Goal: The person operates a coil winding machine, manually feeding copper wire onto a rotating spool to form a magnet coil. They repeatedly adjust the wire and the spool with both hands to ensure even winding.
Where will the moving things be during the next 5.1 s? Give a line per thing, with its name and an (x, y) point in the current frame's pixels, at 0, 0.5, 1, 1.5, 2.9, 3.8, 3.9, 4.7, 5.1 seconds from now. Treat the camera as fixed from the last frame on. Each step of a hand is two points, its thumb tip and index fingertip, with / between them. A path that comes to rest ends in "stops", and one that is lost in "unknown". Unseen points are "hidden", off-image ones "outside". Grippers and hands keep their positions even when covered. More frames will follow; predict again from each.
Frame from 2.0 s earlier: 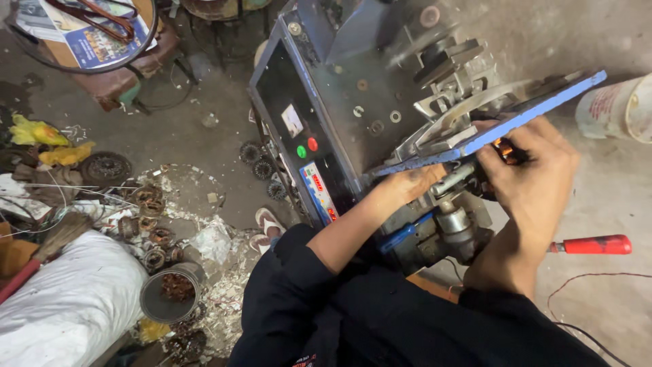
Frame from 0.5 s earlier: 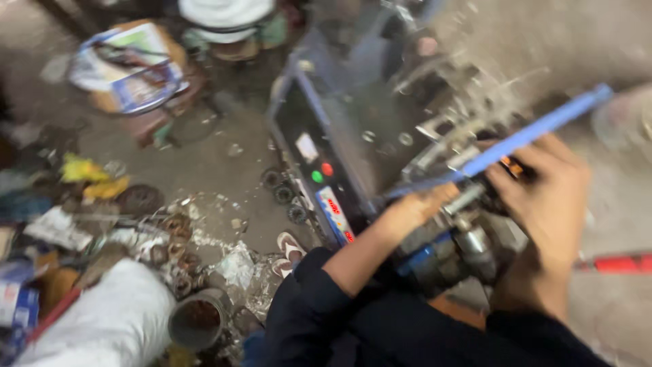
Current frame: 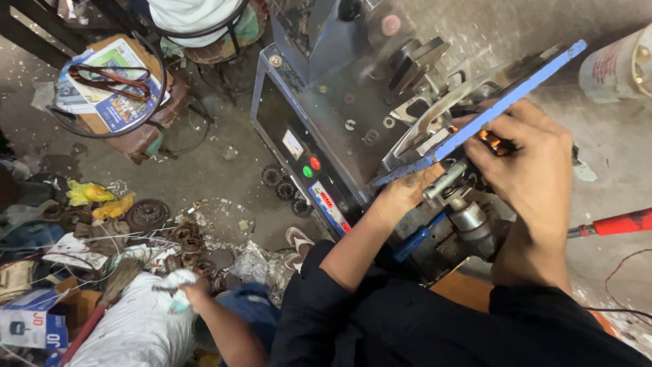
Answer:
round stator with copper windings: (483, 155) (483, 154) (482, 153) (485, 153) (473, 150) (478, 152) (477, 153) (479, 158) (468, 162)
left hand: (419, 162)/(450, 131) (421, 160)/(451, 129) (424, 158)/(454, 126) (424, 157)/(454, 125) outside (351, 67)/(329, 60) (359, 144)/(360, 141) (479, 179)/(456, 137) (460, 187)/(461, 153)
right hand: (469, 143)/(464, 120) (469, 143)/(464, 119) (469, 141)/(465, 110) (475, 145)/(471, 116) (467, 136)/(474, 110) (465, 138)/(471, 113) (464, 136)/(471, 114) (477, 151)/(490, 124) (469, 159)/(497, 123)

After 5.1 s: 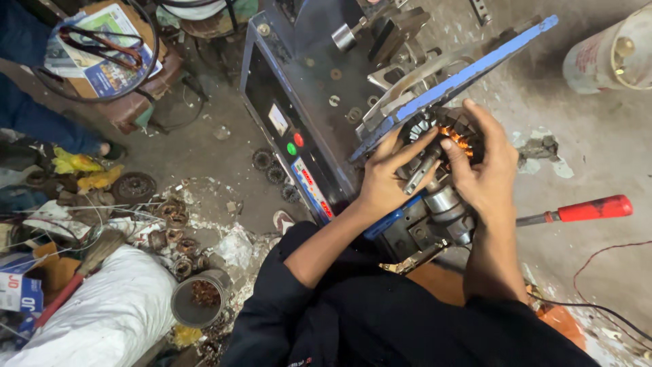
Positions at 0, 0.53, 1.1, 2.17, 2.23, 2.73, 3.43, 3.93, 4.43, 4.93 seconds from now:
round stator with copper windings: (441, 141) (457, 153) (476, 135) (480, 131) (479, 130) (473, 132) (465, 136) (459, 136) (465, 134) (464, 135)
left hand: (433, 167)/(434, 131) (430, 176)/(419, 119) (431, 119)/(455, 111) (428, 134)/(454, 105) (428, 131)/(459, 105) (316, 183)/(312, 171) (303, 200)/(296, 169) (358, 192)/(371, 178) (415, 140)/(447, 122) (403, 146)/(456, 122)
right hand: (443, 139)/(471, 102) (465, 143)/(470, 132) (482, 119)/(488, 107) (455, 103)/(460, 80) (457, 104)/(461, 79) unknown

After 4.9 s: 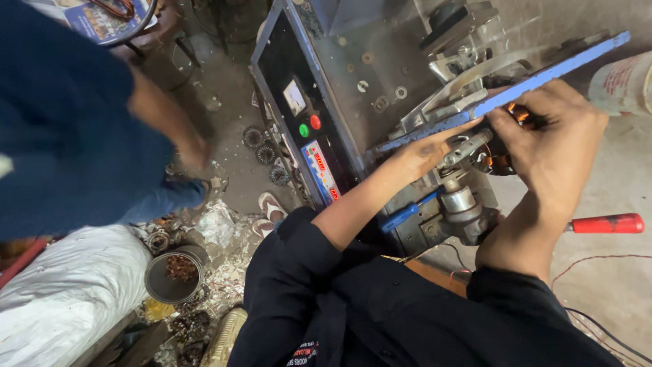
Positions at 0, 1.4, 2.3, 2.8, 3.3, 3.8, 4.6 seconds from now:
round stator with copper windings: (494, 140) (493, 128) (498, 137) (492, 129) (499, 124) (502, 120) (499, 117)
left hand: (426, 143)/(476, 125) (446, 120)/(478, 96) (434, 139)/(458, 108) (435, 129)/(476, 100) (436, 124)/(483, 92) (435, 124)/(484, 85) (430, 125)/(491, 78)
right hand: (493, 110)/(506, 89) (493, 109)/(506, 87) (492, 112)/(496, 88) (495, 103)/(510, 81) (501, 101)/(515, 81) (501, 94)/(517, 79) (503, 92)/(518, 76)

